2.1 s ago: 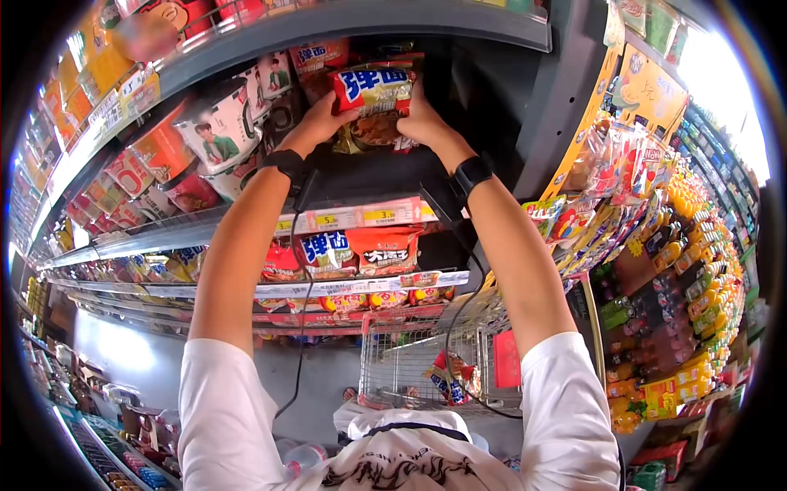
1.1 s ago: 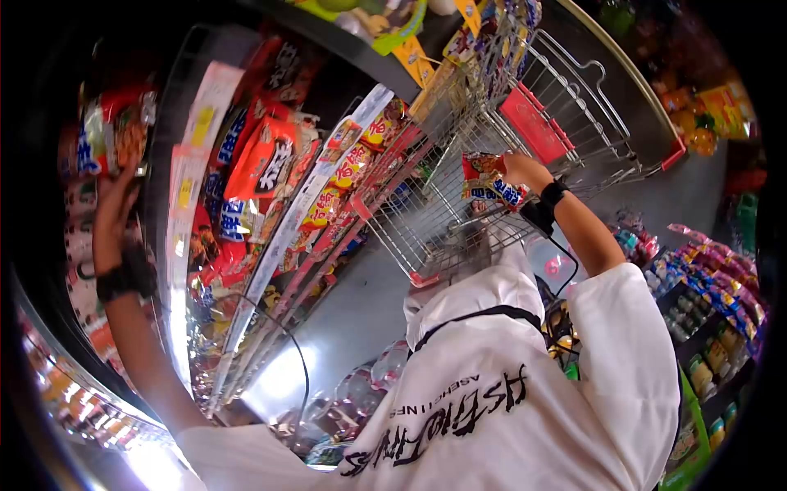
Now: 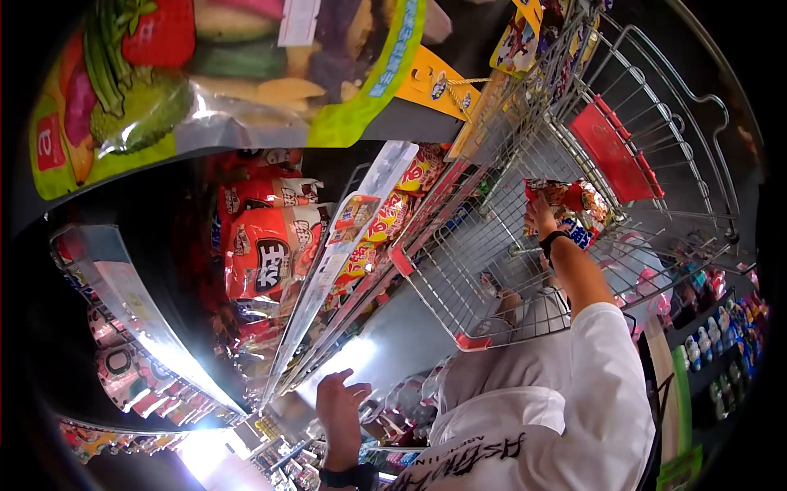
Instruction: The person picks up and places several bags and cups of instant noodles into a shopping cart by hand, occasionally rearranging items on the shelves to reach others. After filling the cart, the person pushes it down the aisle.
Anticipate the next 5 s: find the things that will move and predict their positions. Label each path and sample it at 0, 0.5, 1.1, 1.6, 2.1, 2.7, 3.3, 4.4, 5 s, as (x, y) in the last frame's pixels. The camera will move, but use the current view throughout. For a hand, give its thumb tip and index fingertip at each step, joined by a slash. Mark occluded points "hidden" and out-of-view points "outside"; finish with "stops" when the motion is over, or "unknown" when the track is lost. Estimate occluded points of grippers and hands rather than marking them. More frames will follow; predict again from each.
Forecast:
red and gold instant noodle bag: (87, 269) (87, 269) (87, 269) (87, 269) (87, 269) (87, 269) (94, 302) (64, 320) (64, 320)
pair of red and gold instant noodle bags: (568, 209) (584, 210) (592, 214) (565, 205) (404, 356) (237, 475) hidden (97, 304) (107, 306)
left hand: (338, 382)/(338, 374) (359, 383)/(363, 377) (364, 379)/(371, 373) (361, 382)/(365, 370) (385, 409)/(350, 379) outside/(239, 465) (91, 337)/(88, 310) (116, 306)/(105, 288) (168, 418)/(154, 415)
right hand: (556, 212)/(531, 204) (544, 224)/(548, 217) (571, 205)/(572, 206) (583, 202)/(571, 182) (468, 433)/(476, 369) outside unknown

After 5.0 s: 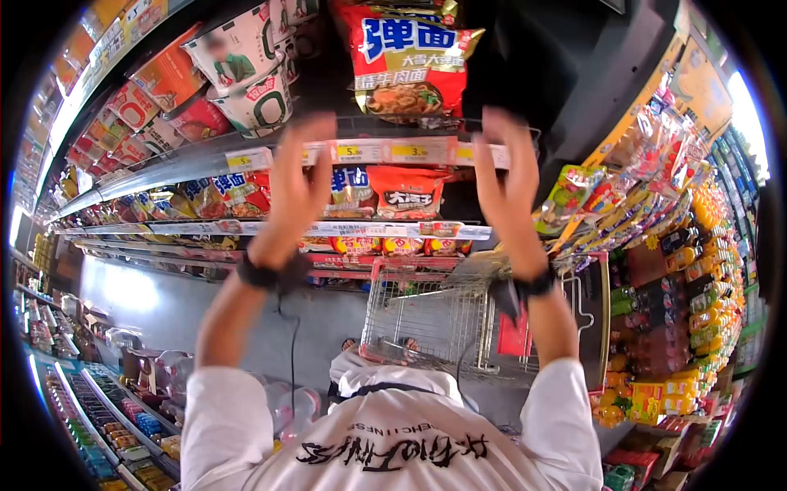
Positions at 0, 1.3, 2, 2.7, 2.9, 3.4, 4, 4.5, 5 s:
metal shopping cart with red trim: (467, 317) (467, 317) (430, 334) (381, 350) (361, 353) (339, 355) (326, 351) (312, 341) (306, 342)
left hand: (325, 147)/(328, 128) (249, 358)/(245, 354) (245, 371)/(245, 369) (281, 387)/(281, 385) (278, 394)/(278, 391) (287, 413)/(273, 414) (268, 402)/(261, 396) (258, 395)/(249, 390) (254, 392)/(245, 387)
right hand: (480, 140)/(491, 124) (401, 407)/(395, 395) (502, 347)/(533, 325) (434, 356)/(449, 350) (417, 377)/(424, 364) (379, 368)/(371, 359) (364, 370)/(361, 364) (345, 364)/(341, 354) (337, 360)/(333, 355)

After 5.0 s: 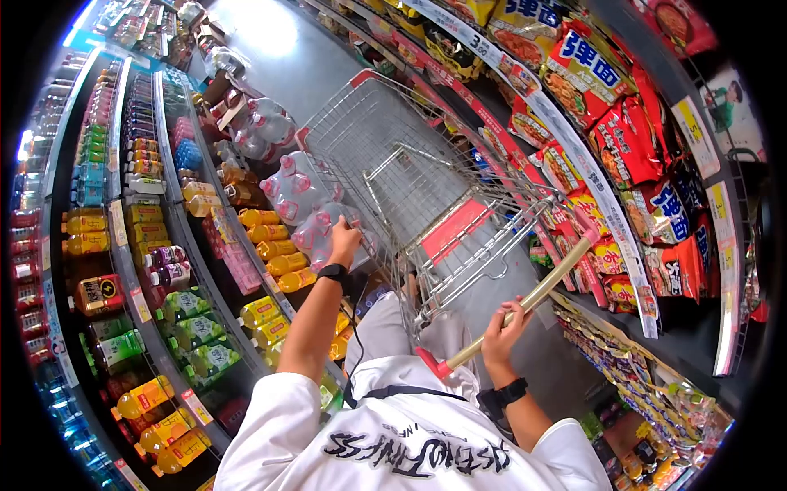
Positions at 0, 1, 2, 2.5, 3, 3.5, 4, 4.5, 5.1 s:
metal shopping cart with red trim: (418, 203) (370, 146) (292, 55) (263, 29) (244, 17) (233, 10) (230, 1) outside outside
left hand: (356, 231)/(348, 214) (317, 176)/(311, 162) (282, 154)/(258, 149) (246, 111)/(236, 104) (228, 82)/(224, 77) (213, 60)/(212, 56) (209, 46)/(208, 41) (205, 37)/(204, 35) (207, 27)/(207, 25)
right hand: (503, 314)/(506, 307) (438, 242)/(440, 234) (355, 79)/(360, 67) (320, 32)/(324, 11) (292, 16)/(297, 7) (271, 5)/outside outside outside outside

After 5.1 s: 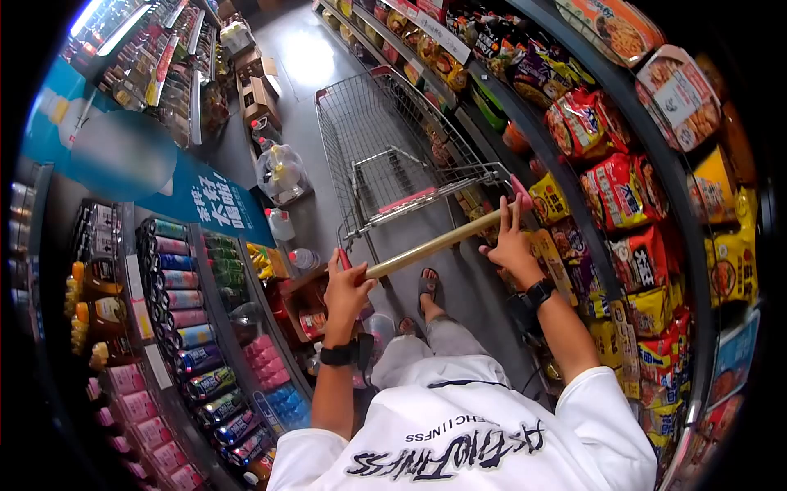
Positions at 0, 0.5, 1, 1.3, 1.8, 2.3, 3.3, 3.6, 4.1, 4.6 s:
metal shopping cart with red trim: (400, 160) (379, 135) (354, 114) (347, 105) (346, 116) stops
bunch of yellow instant noodle bags: hidden (450, 72) (450, 72) (450, 72) (450, 72) (450, 72) (451, 73) (452, 70) (433, 72) (440, 78)
left hand: (374, 284)/(365, 264) (350, 231)/(342, 212) (315, 189)/(309, 176) (303, 161)/(294, 152) (286, 98)/(279, 96) (342, 58)/(346, 54) (340, 70)/(344, 72) (340, 66)/(344, 69) (340, 66)/(345, 68) (334, 62)/(340, 63)
right hand: (486, 247)/(507, 194) (459, 203)/(481, 149) (421, 157)/(433, 108) (413, 129)/(417, 91) (442, 82)/(452, 80) (441, 82)/(472, 77) (445, 75)/(466, 64) (447, 75)/(467, 60) (426, 82)/(445, 63) (423, 87)/(453, 65)

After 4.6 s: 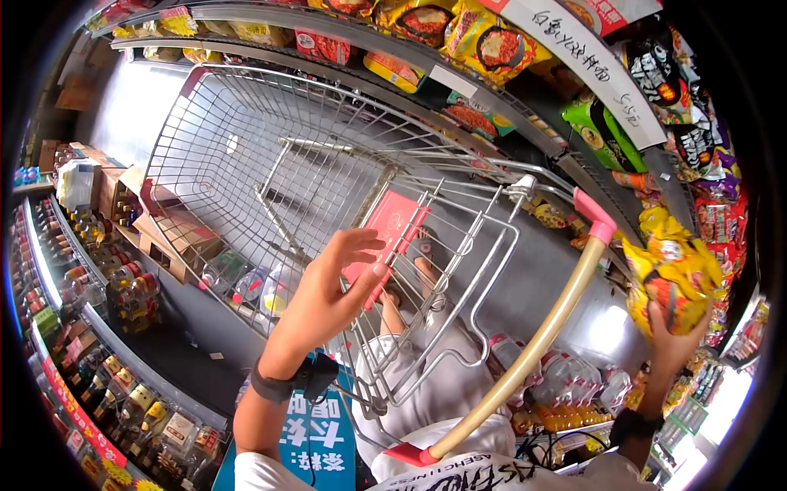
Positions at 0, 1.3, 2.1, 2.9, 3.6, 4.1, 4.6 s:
bunch of yellow instant noodle bags: (673, 273) (298, 200) stops
yellow instant noodle bag: (494, 44) (481, 42) (479, 41) (479, 50) (473, 43) (449, 71) (302, 198)
left hand: (385, 268)/(378, 237) (268, 219)/(282, 218) (294, 196)/(308, 202) (287, 198)/(301, 202) (270, 197)/(290, 198) (265, 198)/(286, 196) (244, 215)/(272, 192)
right hand: (658, 304)/(706, 286) (487, 68)/(504, 34) (479, 64)/(481, 34) (485, 72)/(493, 18) (486, 64)/(493, 15) (475, 97)/(484, 42) (327, 236)/(323, 198)

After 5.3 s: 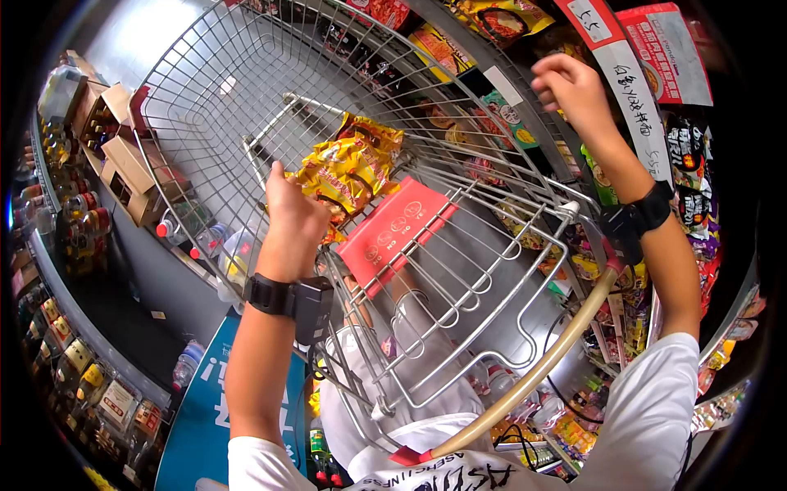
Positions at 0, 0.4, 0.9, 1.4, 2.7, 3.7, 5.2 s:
yellow instant noodle bag: (559, 43) (563, 59) (565, 63) (549, 67) (357, 180) (363, 186) (363, 186)
yellow instant noodle bag: (502, 17) (502, 17) (502, 17) (502, 17) (502, 17) (493, 15) (288, 158)
left hand: (280, 161)/(311, 169) (276, 162)/(300, 172) (269, 161)/(304, 158) (259, 161)/(290, 157) (259, 167)/(290, 166) (254, 166)/(285, 161) (225, 178)/(254, 152)
right hand: (536, 81)/(530, 73) (568, 83)/(586, 57) (563, 70)/(588, 49) (557, 92)/(577, 75) (381, 175)/(377, 139) (494, 13)/(501, 5) (295, 155)/(304, 113)

